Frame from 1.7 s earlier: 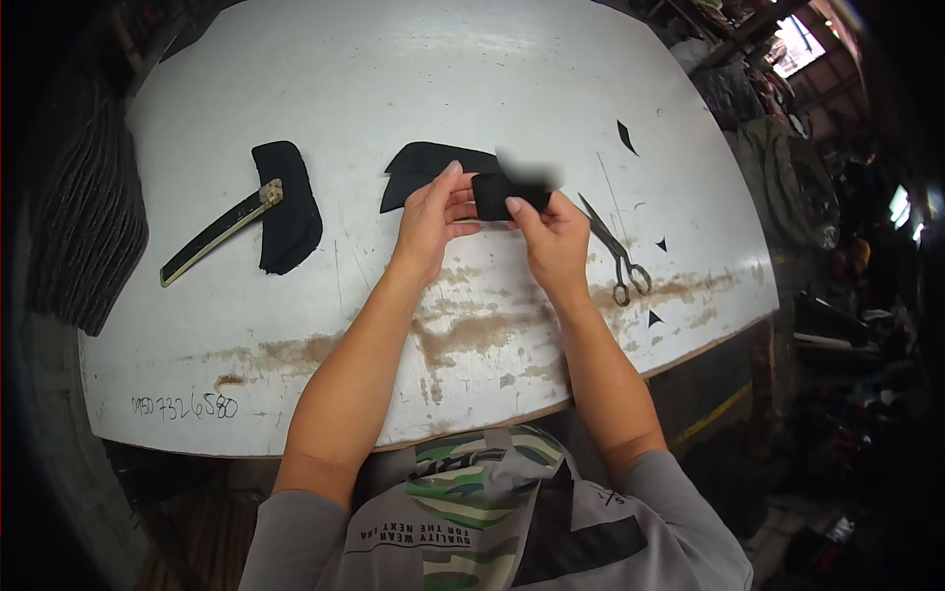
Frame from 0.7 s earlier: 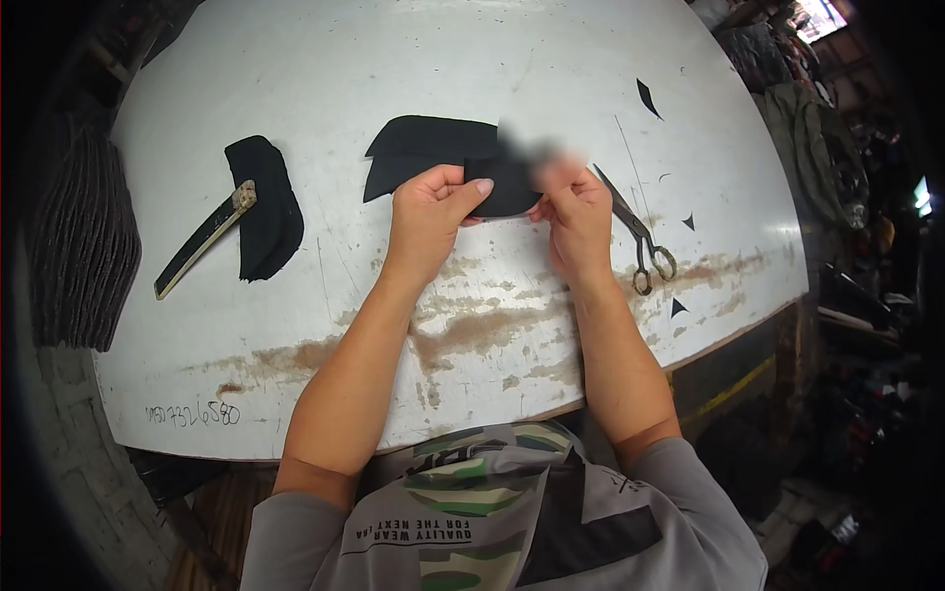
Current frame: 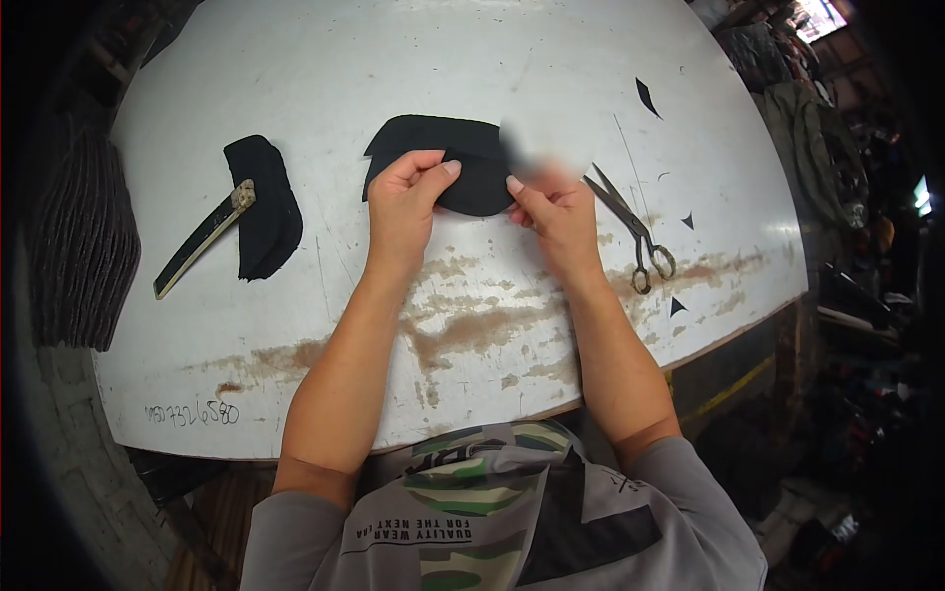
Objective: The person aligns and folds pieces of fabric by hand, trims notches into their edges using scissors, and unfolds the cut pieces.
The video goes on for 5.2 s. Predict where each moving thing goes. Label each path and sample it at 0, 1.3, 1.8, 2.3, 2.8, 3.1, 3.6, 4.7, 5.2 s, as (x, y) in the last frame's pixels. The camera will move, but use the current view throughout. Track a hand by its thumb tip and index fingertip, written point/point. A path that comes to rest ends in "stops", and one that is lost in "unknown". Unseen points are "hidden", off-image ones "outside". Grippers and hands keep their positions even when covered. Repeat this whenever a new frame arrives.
metal scissors: (638, 229) (638, 229) (635, 229) (637, 245) (632, 247) (571, 244) (554, 240) (561, 242) (658, 211)
black fabric piece: (475, 186) (453, 203) (459, 209) (476, 230) (480, 239) (484, 248) (486, 249) (488, 252) (483, 233)
left hand: (451, 164)/(455, 157) (436, 162)/(440, 155) (452, 167)/(458, 162) (475, 186)/(480, 181) (482, 194)/(489, 193) (490, 203)/(500, 198) (492, 206)/(502, 200) (500, 207)/(501, 205) (478, 190)/(485, 188)
right hand: (511, 182)/(511, 187) (491, 219)/(501, 215) (647, 264)/(656, 250) (658, 292)/(658, 273) (627, 302)/(641, 262) (595, 320)/(592, 266) (571, 310)/(579, 257) (566, 309)/(572, 261) (659, 251)/(669, 245)

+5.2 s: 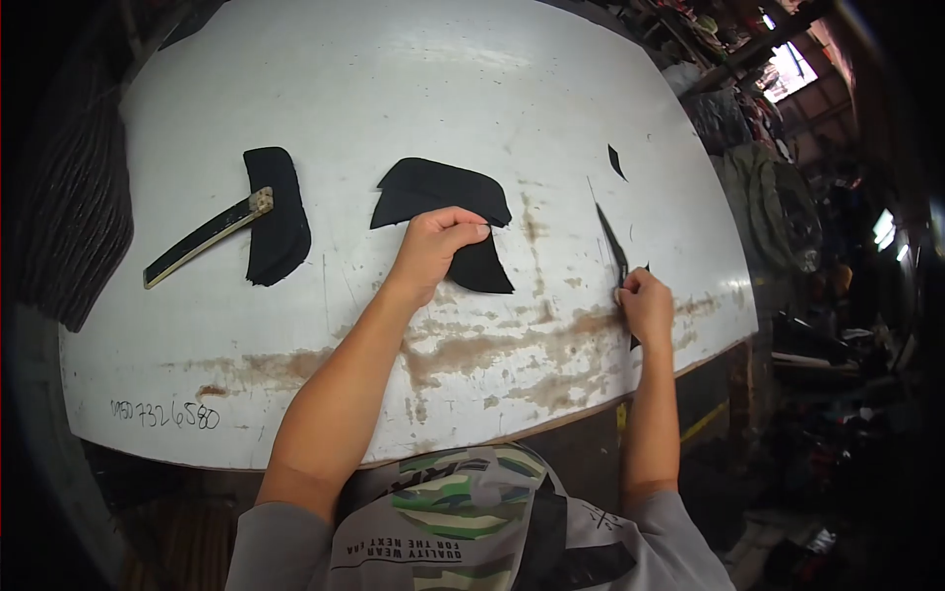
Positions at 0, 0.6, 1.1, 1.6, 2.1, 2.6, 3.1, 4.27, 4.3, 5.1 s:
black fabric piece: (480, 266) (452, 226) (486, 216) (483, 221) (484, 234) (459, 244) (273, 204) (277, 209) stops
left hand: (480, 229)/(485, 228) (427, 189)/(441, 189) (466, 225)/(464, 175) (454, 197)/(462, 197) (446, 197)/(442, 183) (437, 260)/(425, 234) (238, 188)/(238, 192) (255, 197)/(242, 178) stops
right hand: (621, 293)/(630, 288) (469, 238)/(468, 228) (509, 218)/(504, 218) (509, 222)/(509, 225) (511, 245)/(513, 239) (466, 219)/(460, 200) (325, 245)/(324, 237) (317, 259)/(300, 213) (317, 259)/(300, 213) (317, 265)/(286, 225)

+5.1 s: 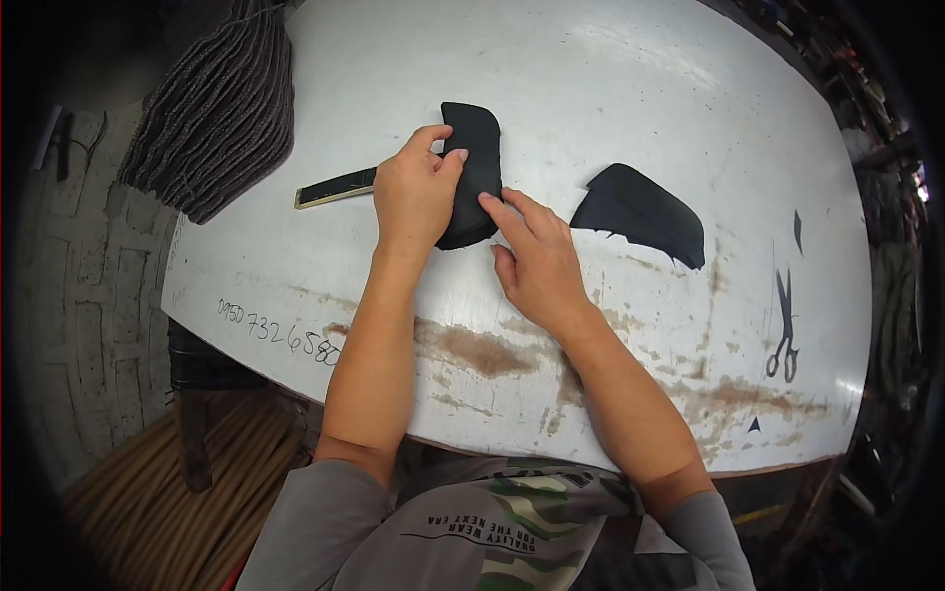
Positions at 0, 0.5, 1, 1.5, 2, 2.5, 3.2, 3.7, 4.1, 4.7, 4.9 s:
black fabric piece: (650, 208) (650, 208) (650, 208) (650, 208) (650, 208) (650, 208) (650, 208) (650, 208) (650, 208) (661, 222) (671, 223)
long black and cream metal bar: (363, 182) (363, 182) (363, 182) (380, 178) (355, 159) (395, 160) (400, 172) stops
left hand: (460, 154)/(448, 136) (461, 152)/(447, 136) (463, 155)/(449, 140) (409, 173)/(409, 145) (385, 149)/(370, 132) (427, 168)/(418, 142) (419, 188)/(422, 152) (650, 247)/(650, 197) (630, 232)/(619, 177) (621, 209)/(635, 194) (635, 224)/(661, 211)
right hand: (507, 249)/(488, 200) (509, 244)/(501, 193) (508, 246)/(491, 204) (507, 247)/(491, 204) (507, 248)/(491, 205) (505, 249)/(491, 205) (504, 260)/(503, 214) unknown

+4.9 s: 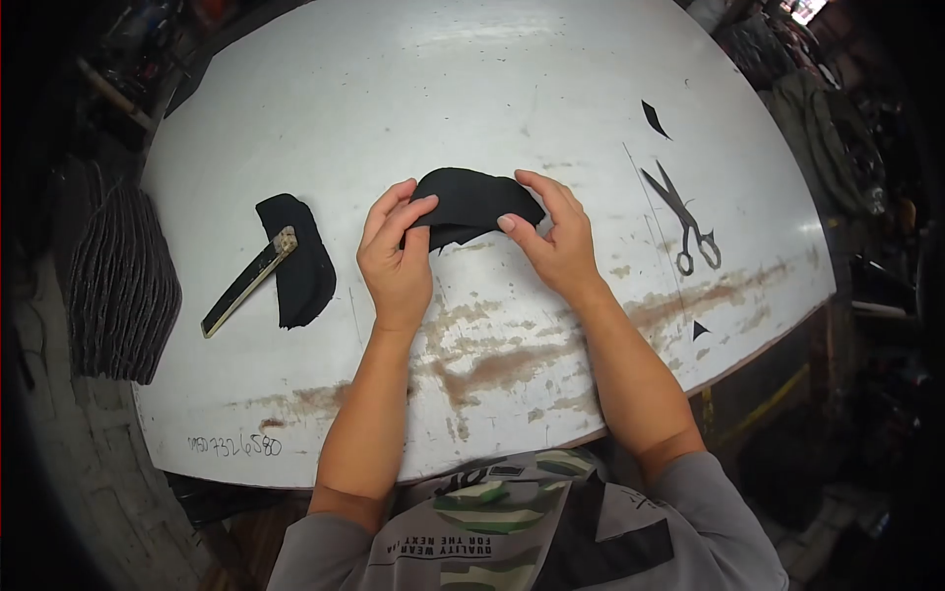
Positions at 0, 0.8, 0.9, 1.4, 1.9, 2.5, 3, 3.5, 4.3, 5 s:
black fabric piece: (472, 197) (553, 205) (549, 199) (498, 264) (483, 228) (488, 247) (478, 233) (472, 226) stops
left hand: (418, 225)/(432, 200) (461, 220)/(453, 193) (458, 219)/(453, 194) (485, 238)/(490, 214) (464, 219)/(465, 215) (479, 234)/(478, 226) (451, 207)/(457, 229) (437, 199)/(448, 232) (452, 206)/(454, 229) (469, 221)/(470, 222)
right hand: (502, 223)/(522, 177) (579, 197)/(565, 173) (582, 196)/(562, 173) (531, 233)/(501, 231) (498, 220)/(498, 204) (498, 240)/(493, 234) (515, 217)/(499, 222) (507, 221)/(497, 228) (497, 233)/(499, 232) (507, 224)/(500, 232)

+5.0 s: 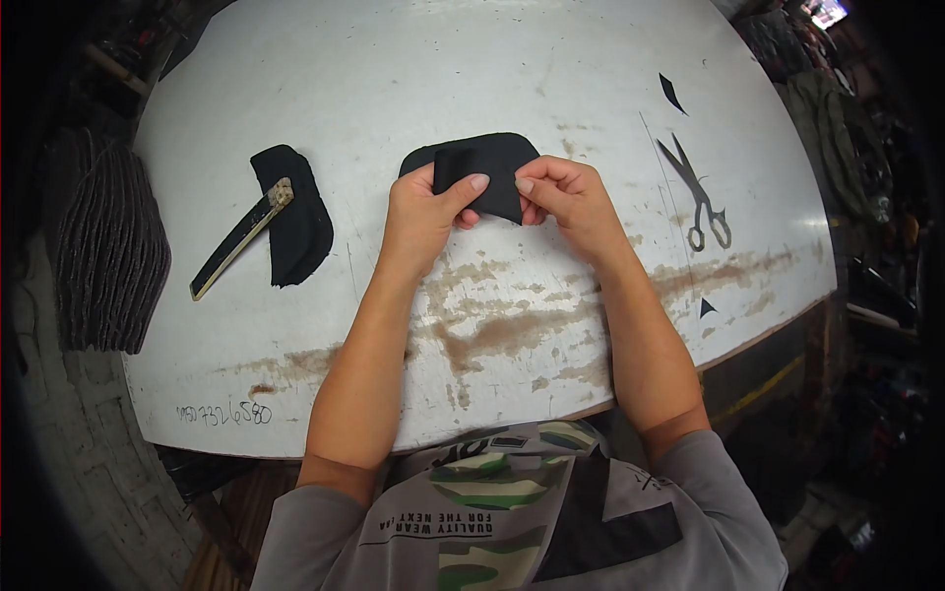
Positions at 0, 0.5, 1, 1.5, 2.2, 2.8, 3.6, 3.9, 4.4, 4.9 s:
metal scissors: (698, 194) (698, 194) (698, 194) (698, 194) (698, 194) (698, 194) (699, 210) (700, 226) (654, 240) (575, 257)
black fabric piece: (481, 182) (483, 183) (482, 182) (486, 183) (487, 184) (475, 190) (492, 243) (490, 249) (496, 253) (496, 258)
right hand: (522, 180)/(514, 188) (523, 180)/(517, 189) (518, 179)/(513, 186) (501, 197)/(506, 205) (506, 191)/(510, 206) (490, 206)/(515, 222) (703, 242)/(707, 226) (716, 270)/(716, 247) (662, 282)/(669, 242) (604, 325)/(604, 269)

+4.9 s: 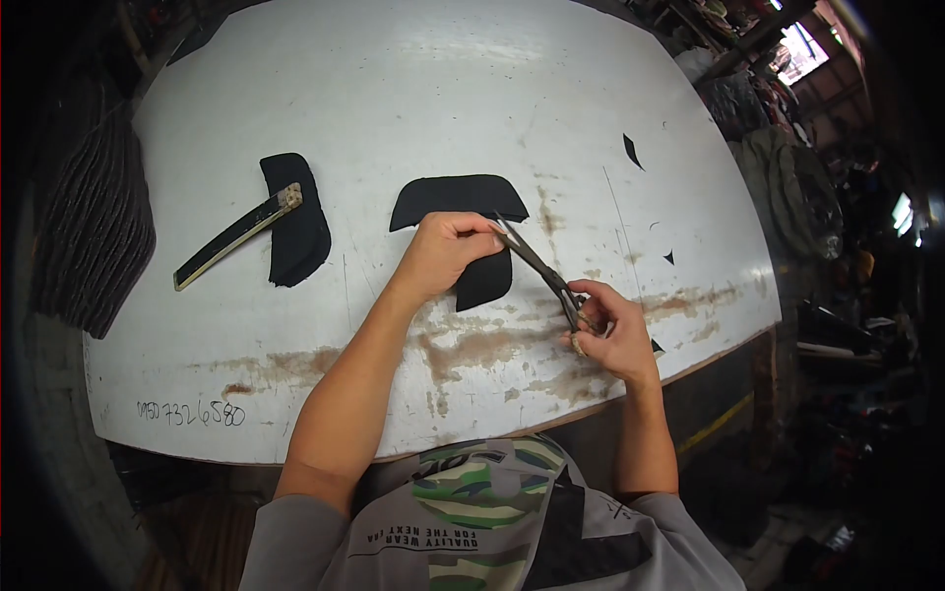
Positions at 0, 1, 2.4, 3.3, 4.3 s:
metal scissors: (551, 276) (545, 280) (637, 233) stops
black fabric piece: (484, 275) (483, 280) (480, 270) (520, 196) (509, 221)
left hand: (498, 241)/(504, 238) (496, 246)/(504, 242) (488, 227)/(493, 228) (492, 210)/(497, 200) (497, 223)/(493, 227)
right hand: (571, 338)/(571, 290) (566, 341)/(567, 290) (616, 264)/(632, 230) (516, 214)/(515, 209) (543, 206)/(543, 209)

